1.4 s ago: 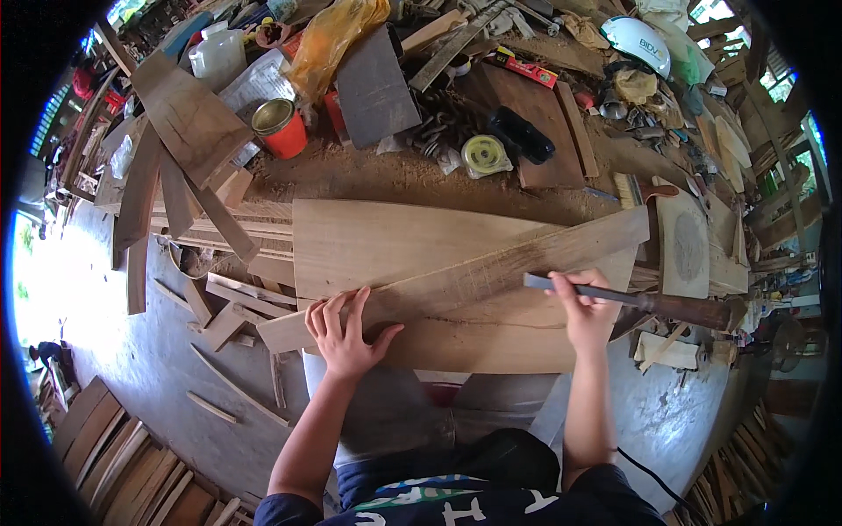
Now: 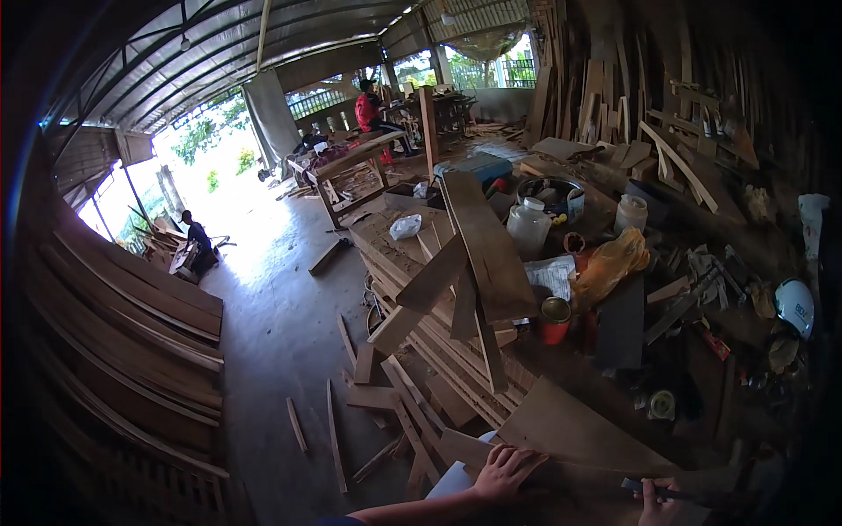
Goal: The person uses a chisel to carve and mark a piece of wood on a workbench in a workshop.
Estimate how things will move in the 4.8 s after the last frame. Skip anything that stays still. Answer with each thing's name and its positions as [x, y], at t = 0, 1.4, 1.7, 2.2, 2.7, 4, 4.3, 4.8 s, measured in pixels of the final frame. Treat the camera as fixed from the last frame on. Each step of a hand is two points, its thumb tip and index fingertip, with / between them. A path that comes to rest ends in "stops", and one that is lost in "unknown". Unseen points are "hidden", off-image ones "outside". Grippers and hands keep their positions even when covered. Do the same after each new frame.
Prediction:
wood-handled chisel: [687, 497] [720, 508] [680, 514] [679, 505] [682, 515] [699, 524] [700, 522] [728, 514]
long narrow wooden plank: [599, 484] [606, 499] [596, 499] [591, 497] [595, 498] [607, 492] [610, 492] [630, 485]
left hand: [543, 488]/[547, 454] [521, 509]/[534, 478] [524, 507]/[534, 476] [524, 507]/[536, 476] [526, 507]/[537, 476] [524, 504]/[541, 476] [468, 491]/[480, 461] [506, 490]/[515, 458]
right hand: [649, 479]/[649, 485] [670, 486]/[673, 491] [628, 487]/[633, 493] [622, 488]/[628, 493] [624, 495]/[632, 498] [680, 503]/[676, 508] [681, 501]/[676, 507] [719, 489]/[712, 496]

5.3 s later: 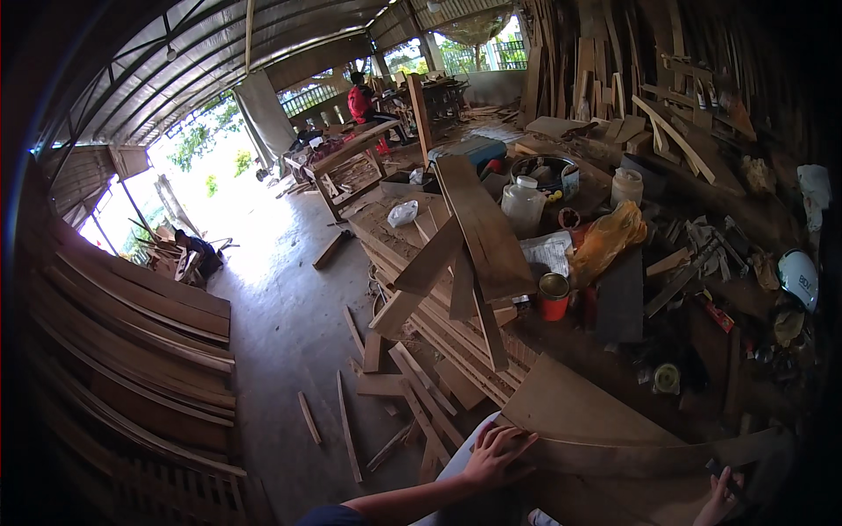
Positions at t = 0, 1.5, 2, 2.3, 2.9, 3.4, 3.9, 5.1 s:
wood-handled chisel: [739, 490] [728, 480] [718, 505] [696, 512] [716, 507] [724, 497] [711, 482] [716, 472]
long narrow wooden plank: [645, 460] [640, 451] [633, 463] [638, 462] [633, 466] [639, 462] [631, 464] [622, 462]
left hand: [531, 468]/[538, 435] [507, 456]/[516, 424] [511, 463]/[515, 429] [514, 464]/[515, 429] [515, 465]/[515, 429] [512, 466]/[515, 430] [514, 469]/[517, 432] [515, 470]/[521, 434]
right hand: [730, 466]/[725, 472] [688, 469]/[689, 476] [673, 480]/[676, 485] [648, 484]/[654, 491] [669, 486]/[673, 491] [685, 480]/[687, 485] [656, 473]/[660, 476] [667, 456]/[672, 457]

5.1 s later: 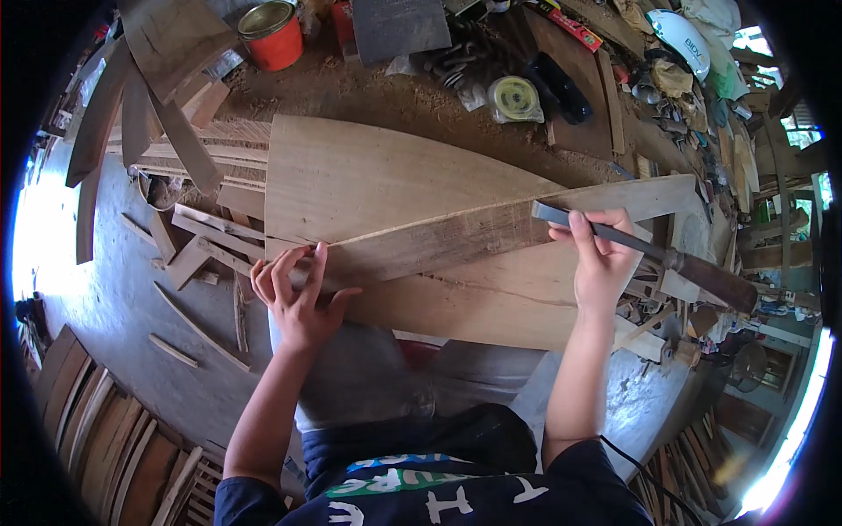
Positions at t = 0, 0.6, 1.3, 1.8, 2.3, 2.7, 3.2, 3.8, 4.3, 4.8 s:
wood-handled chisel: [649, 250] [595, 255] [648, 246] [651, 252] [675, 225] [671, 233] [672, 245] [677, 261] [648, 256] [611, 258]
long narrow wooden plank: [487, 230] [481, 228] [486, 230] [484, 231] [513, 222] [517, 220] [522, 219] [530, 216] [524, 214] [519, 217]
left hand: [348, 291]/[321, 246] [345, 292]/[319, 247] [347, 291]/[321, 245] [326, 296]/[302, 253] [376, 287]/[350, 239] [387, 286]/[365, 240] stops
right hand: [558, 220]/[567, 221] [501, 234]/[512, 237] [552, 215]/[561, 217] [550, 218]/[558, 221] [589, 194]/[591, 200] [571, 203]/[575, 205] [573, 215]/[578, 219] [605, 226]/[609, 230] [572, 230]/[577, 235] [518, 250]/[526, 252]

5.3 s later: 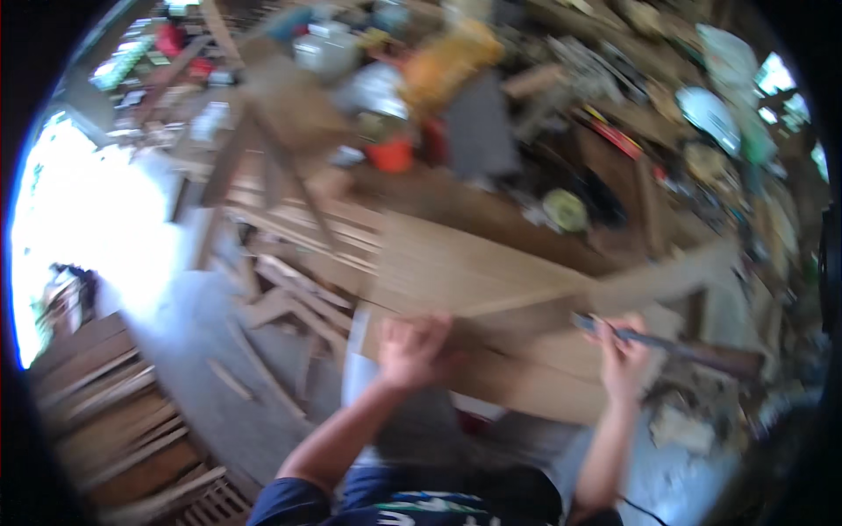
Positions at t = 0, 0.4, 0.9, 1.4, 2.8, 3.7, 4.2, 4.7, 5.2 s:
wood-handled chisel: [671, 346] [665, 343] [665, 349] [666, 344] [666, 341] [646, 351] [619, 362] [669, 358] [655, 362]
left hand: [457, 356]/[448, 316] [456, 354]/[452, 313] [440, 355]/[429, 315] [440, 349]/[426, 311] [449, 360]/[426, 319] stops
right hand: [606, 325]/[611, 329] [602, 321]/[607, 324] [601, 323]/[605, 326] [599, 320]/[604, 321] [586, 326]/[593, 325] [578, 336]/[589, 334] [542, 347]/[553, 346] [608, 334]/[618, 335] [591, 336]/[601, 337]

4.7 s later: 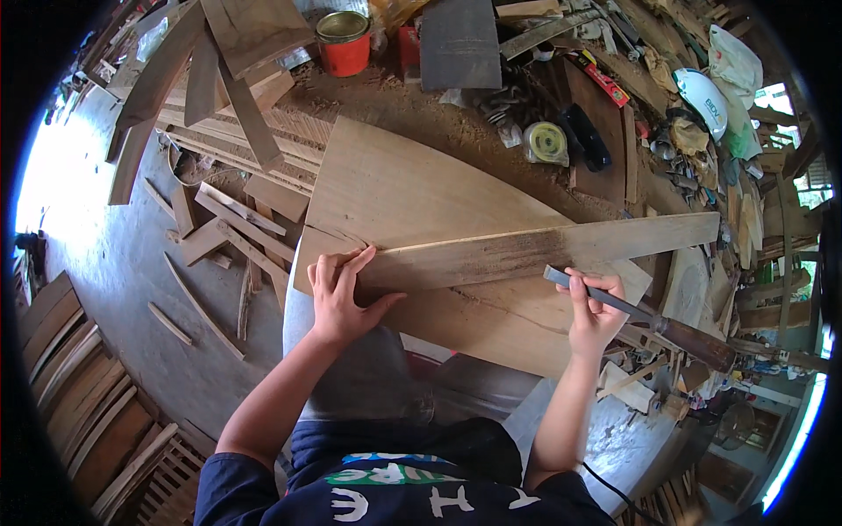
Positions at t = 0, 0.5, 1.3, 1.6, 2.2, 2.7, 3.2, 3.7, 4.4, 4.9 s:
wood-handled chisel: [641, 316] [626, 317] [600, 309] [630, 306] [622, 313] [589, 313] [597, 297] [609, 293] [601, 286] [583, 270]
right hand: [575, 279]/[586, 281] [556, 280]/[567, 281] [513, 276]/[527, 275] [554, 273]/[565, 272] [537, 274]/[550, 276] [494, 284]/[508, 284] [505, 268]/[517, 268] [513, 260]/[524, 262] [510, 257]/[524, 253] [485, 251]/[493, 252]

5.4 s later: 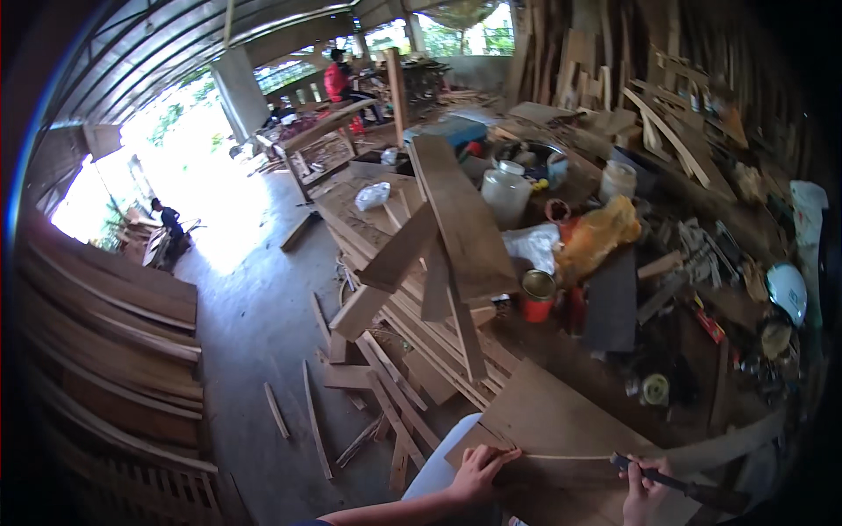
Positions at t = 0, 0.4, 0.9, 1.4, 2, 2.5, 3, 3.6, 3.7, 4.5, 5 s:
wood-handled chisel: [682, 485] [667, 491] [667, 492] [691, 470] [720, 458] [717, 469] [715, 468] [715, 477] [687, 485] [707, 498] [705, 495]
long narrow wooden plank: [625, 472] [617, 467] [614, 468] [621, 451] [636, 454] stops
left hand: [513, 485]/[515, 450] [514, 483]/[518, 446] [517, 483]/[516, 447] [506, 485]/[517, 449] [536, 481]/[548, 447] [542, 483]/[553, 449] [543, 482]/[554, 449] [544, 483]/[553, 449] [542, 483]/[550, 450] [539, 483]/[549, 448] [543, 479]/[548, 443]
right hand: [632, 464]/[639, 464] [624, 459]/[632, 460] [624, 459]/[632, 461] [642, 438]/[646, 440] [671, 441]/[673, 444] [658, 450]/[660, 454] [651, 451]/[652, 457] [658, 460]/[660, 464] [630, 466]/[634, 469] [653, 478]/[657, 481] [647, 477]/[651, 479]

